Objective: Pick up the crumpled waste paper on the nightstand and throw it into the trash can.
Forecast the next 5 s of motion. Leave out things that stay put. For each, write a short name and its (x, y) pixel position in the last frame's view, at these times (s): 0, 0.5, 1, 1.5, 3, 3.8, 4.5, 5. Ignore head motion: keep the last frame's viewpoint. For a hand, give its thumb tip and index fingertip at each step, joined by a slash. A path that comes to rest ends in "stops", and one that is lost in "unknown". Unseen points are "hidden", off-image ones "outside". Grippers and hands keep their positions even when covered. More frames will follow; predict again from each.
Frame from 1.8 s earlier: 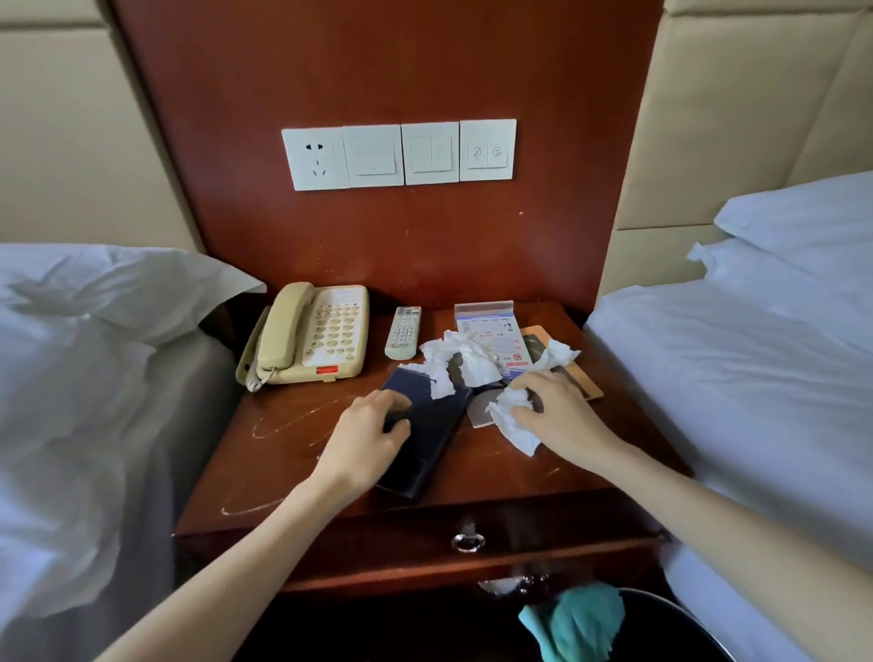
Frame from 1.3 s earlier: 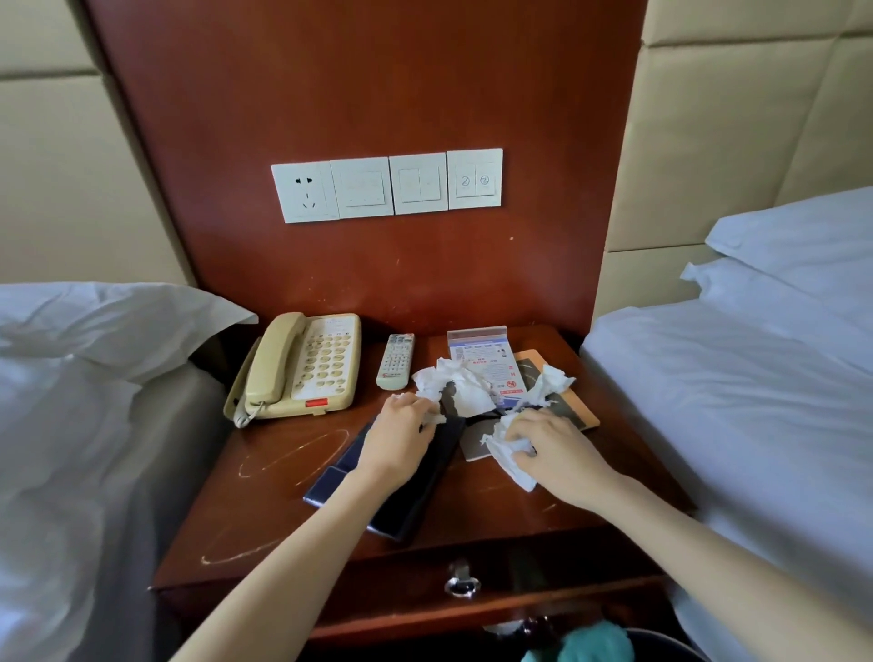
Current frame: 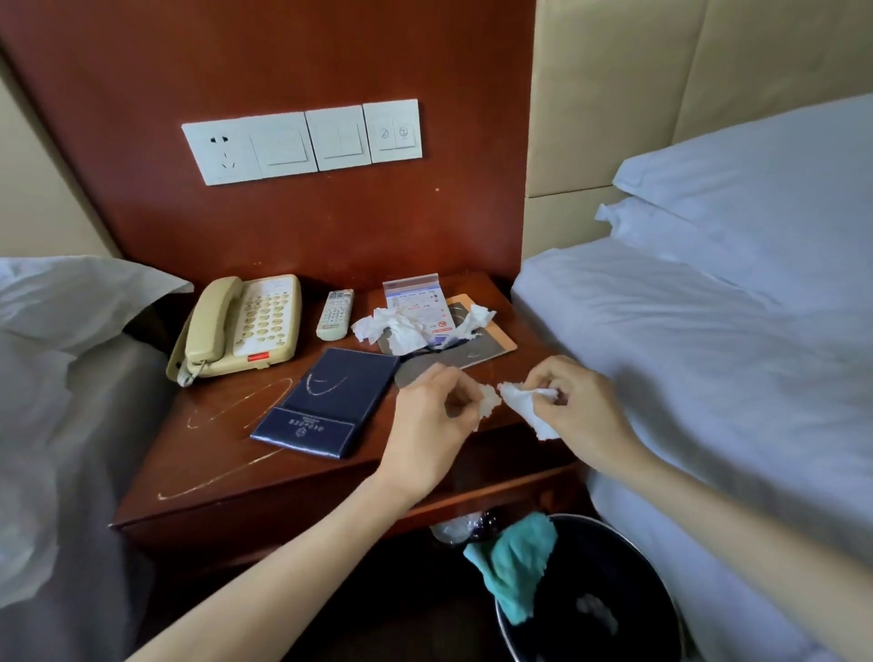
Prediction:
crumpled white tissue: (529, 408) (614, 543) (606, 622) hidden hidden hidden hidden hidden
crumpled white tissue: (487, 400) (556, 569) hidden hidden hidden hidden hidden hidden
crumpled white tissue: (377, 325) (377, 325) (377, 325) (377, 325) (409, 339) (390, 318) (519, 390) (580, 526)
crumpled white tissue: (472, 322) (472, 322) (472, 322) (472, 322) (464, 332) (470, 314) (561, 372) (610, 523)
left hand: (472, 405)/(480, 401) (553, 554)/(562, 547) (562, 554)/(568, 544) (502, 453)/(514, 444) (400, 340)/(399, 337) (383, 307)/(385, 306) (511, 391)/(518, 385) (576, 526)/(577, 525)
right hand: (542, 400)/(529, 397) (640, 527)/(619, 530) (626, 547)/(617, 543) (591, 475)/(577, 470) (462, 328)/(458, 314) (467, 310)/(466, 310) (550, 372)/(551, 368) (622, 506)/(611, 514)

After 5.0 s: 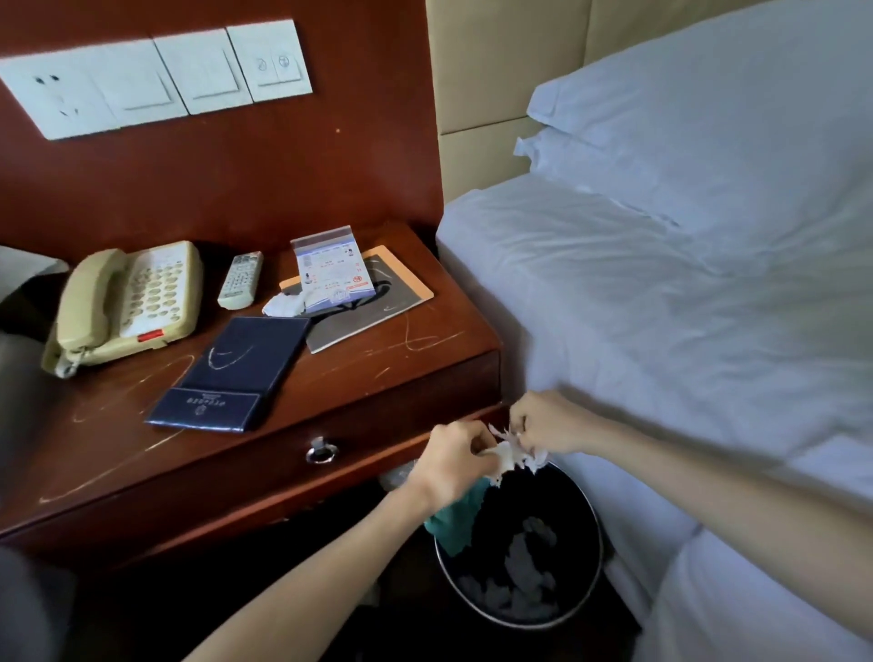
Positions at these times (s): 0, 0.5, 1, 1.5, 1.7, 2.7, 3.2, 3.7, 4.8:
crumpled white tissue: (498, 460) (516, 527) hidden hidden hidden hidden hidden hidden hidden
crumpled white tissue: (528, 453) (554, 491) hidden hidden hidden hidden hidden hidden hidden
crumpled white tissue: (284, 304) (284, 304) (284, 304) (284, 304) (284, 304) (282, 300) (401, 344) (522, 467) hidden
left hand: (492, 461)/(493, 460) (515, 495)/(514, 488) (458, 421)/(462, 414) (314, 319)/(324, 314) (262, 320)/(270, 312) (239, 346)/(247, 331) (355, 351)/(361, 339) (461, 438)/(467, 425) (415, 521)/(427, 481)
right hand: (536, 436)/(528, 445) (548, 471)/(541, 474) (511, 421)/(504, 424) (399, 306)/(392, 302) (341, 290)/(339, 282) (301, 281)/(283, 291) (415, 331)/(397, 333) (537, 441)/(517, 456) (475, 529)/(468, 498)

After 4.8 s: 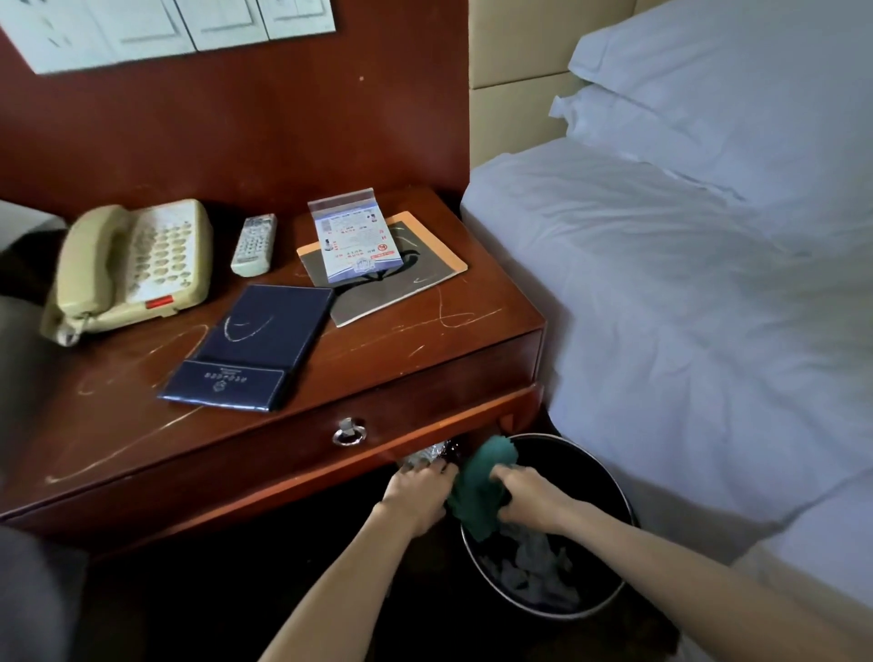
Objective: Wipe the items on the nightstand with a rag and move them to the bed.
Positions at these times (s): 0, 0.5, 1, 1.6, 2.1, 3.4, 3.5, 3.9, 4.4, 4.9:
teal cleaning rag: (480, 486) (478, 488) (453, 426) (399, 388) (344, 338) (221, 276) (228, 256) (270, 291) (294, 276) (320, 267)
left hand: (438, 502)/(450, 461) (465, 476)/(457, 470) (442, 393)/(448, 394) (379, 346)/(365, 324) (262, 341)/(286, 288) (113, 246)/(157, 268) (116, 256)/(172, 259) (257, 289)/(212, 238) (256, 320)/(237, 278) (321, 317)/(296, 288)
right hand: (501, 512)/(493, 480) (491, 524)/(474, 482) (463, 437)/(442, 420) (406, 352)/(392, 338) (357, 303)/(342, 292) (259, 214)/(264, 218) (263, 209)/(269, 211) (268, 245)/(290, 245) (278, 220)/(282, 220) (307, 226)/(300, 229)

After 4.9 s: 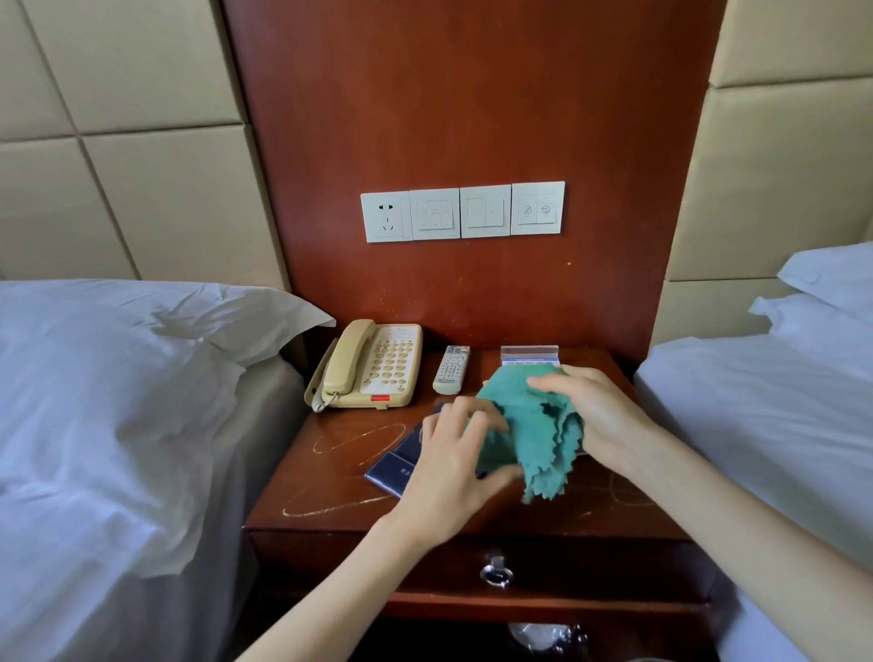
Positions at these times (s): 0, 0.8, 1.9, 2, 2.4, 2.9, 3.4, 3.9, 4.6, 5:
teal cleaning rag: (532, 423) (539, 416) (560, 409) (556, 405) (462, 398) (468, 386) (484, 381) (521, 343) (508, 364) (545, 357)
dark blue folder: (404, 461) (440, 446) (454, 453) (457, 458) (440, 455) (451, 421) (456, 394) (475, 399) (460, 373) (482, 390)
left hand: (520, 463)/(504, 431) (463, 470)/(473, 445) (429, 460)/(429, 445) (428, 462)/(435, 449) (419, 450)/(438, 425) (428, 441)/(442, 409) (430, 432)/(442, 400) (438, 436)/(451, 400) (419, 417)/(431, 382) (434, 440)/(451, 406)
right hand: (526, 385)/(515, 383) (553, 395)/(552, 382) (572, 385)/(566, 371) (568, 379)/(563, 364) (430, 438)/(405, 395) (449, 435)/(416, 396) (477, 430)/(445, 394) (512, 376)/(494, 338) (515, 404)/(496, 361) (541, 347)/(542, 316)

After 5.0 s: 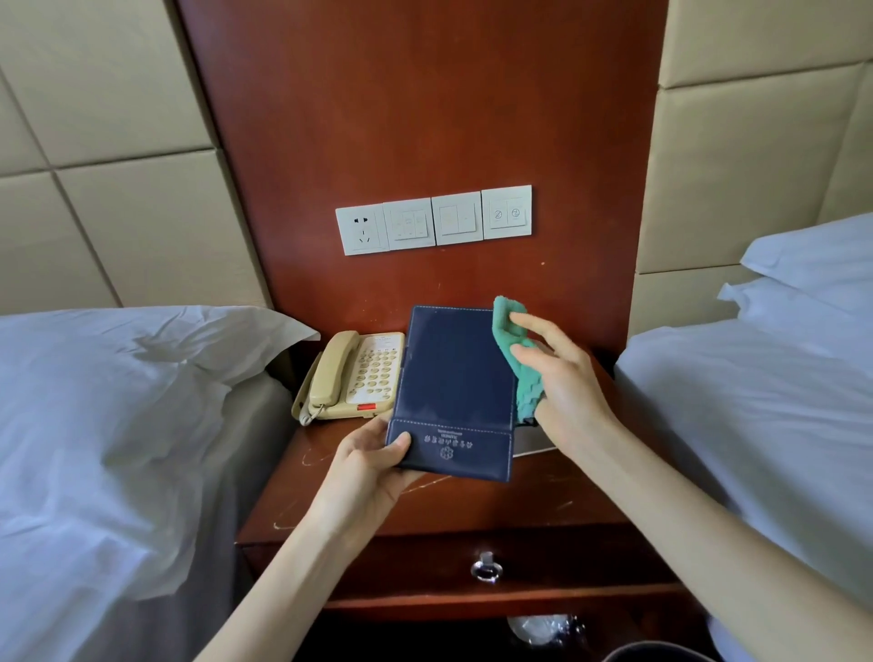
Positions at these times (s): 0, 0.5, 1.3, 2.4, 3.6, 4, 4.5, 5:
teal cleaning rag: (516, 355) (465, 364) (423, 387) (437, 381) (443, 405) (473, 373) (508, 477) (433, 428)
dark blue folder: (456, 390) (436, 405) (432, 451) (406, 435) (382, 431) (413, 442) (374, 440) (280, 418)
left hand: (414, 442)/(429, 408) (414, 421)/(435, 439) (371, 399)/(418, 386) (351, 391)/(397, 380) (311, 405)/(346, 393) (315, 412)/(352, 408) (271, 427)/(299, 413) (185, 405)/(215, 419)
right hand: (511, 345)/(509, 315) (472, 388)/(469, 384) (414, 437)/(382, 396) (420, 424)/(394, 380) (460, 440)/(437, 404) (478, 392)/(471, 355) (508, 462)/(493, 421) (442, 412)/(431, 382)

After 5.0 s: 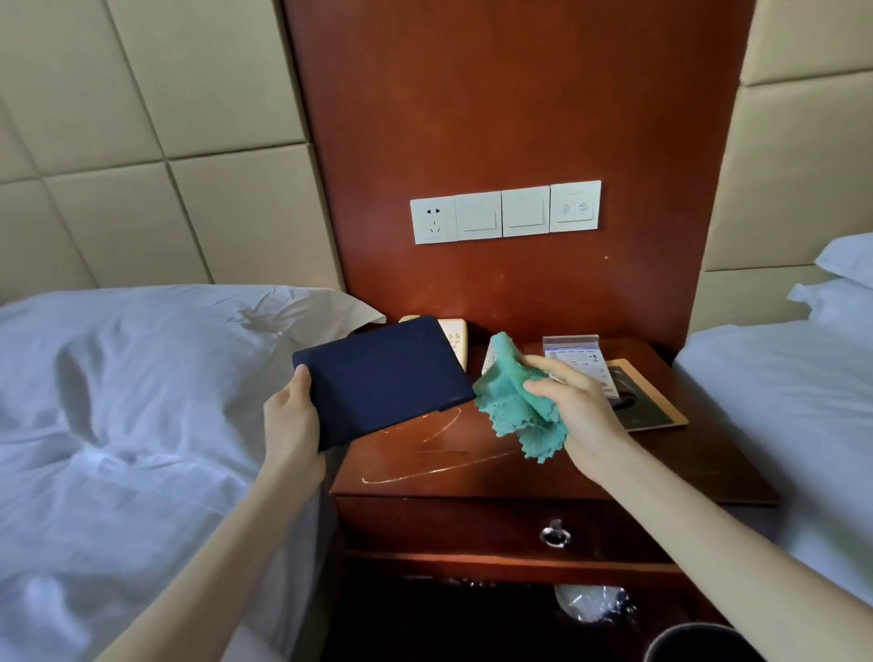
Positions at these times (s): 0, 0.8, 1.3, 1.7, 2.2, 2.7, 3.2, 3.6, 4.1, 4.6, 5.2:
teal cleaning rag: (517, 399) (362, 383) (345, 391) (388, 387) (514, 379) (567, 372) (583, 377) (582, 361) (565, 351) (454, 315) (398, 324)
dark blue folder: (383, 381) (123, 480) (138, 499) stops
white remote control: hidden (489, 357) (489, 357) (489, 357) (489, 357) (489, 357) (489, 357) (493, 346) (504, 327) (449, 346) (387, 359)
left hand: (303, 365)/(327, 379) (54, 416)/(57, 446) (65, 450)/(68, 445) (207, 361)/(219, 355) (396, 364)/(405, 362) (471, 373)/(469, 358) (501, 380)/(492, 360) (513, 371)/(503, 352) (506, 320)/(493, 332) (447, 333)/(468, 332) (381, 339)/(406, 330)
right hand: (526, 385)/(517, 357) (368, 366)/(356, 346) (351, 377)/(336, 356) (392, 373)/(382, 350) (523, 359)/(512, 342) (578, 355)/(568, 340) (596, 351)/(589, 335) (593, 336)/(586, 321) (576, 325)/(572, 312) (464, 327)/(449, 302) (405, 336)/(391, 315)

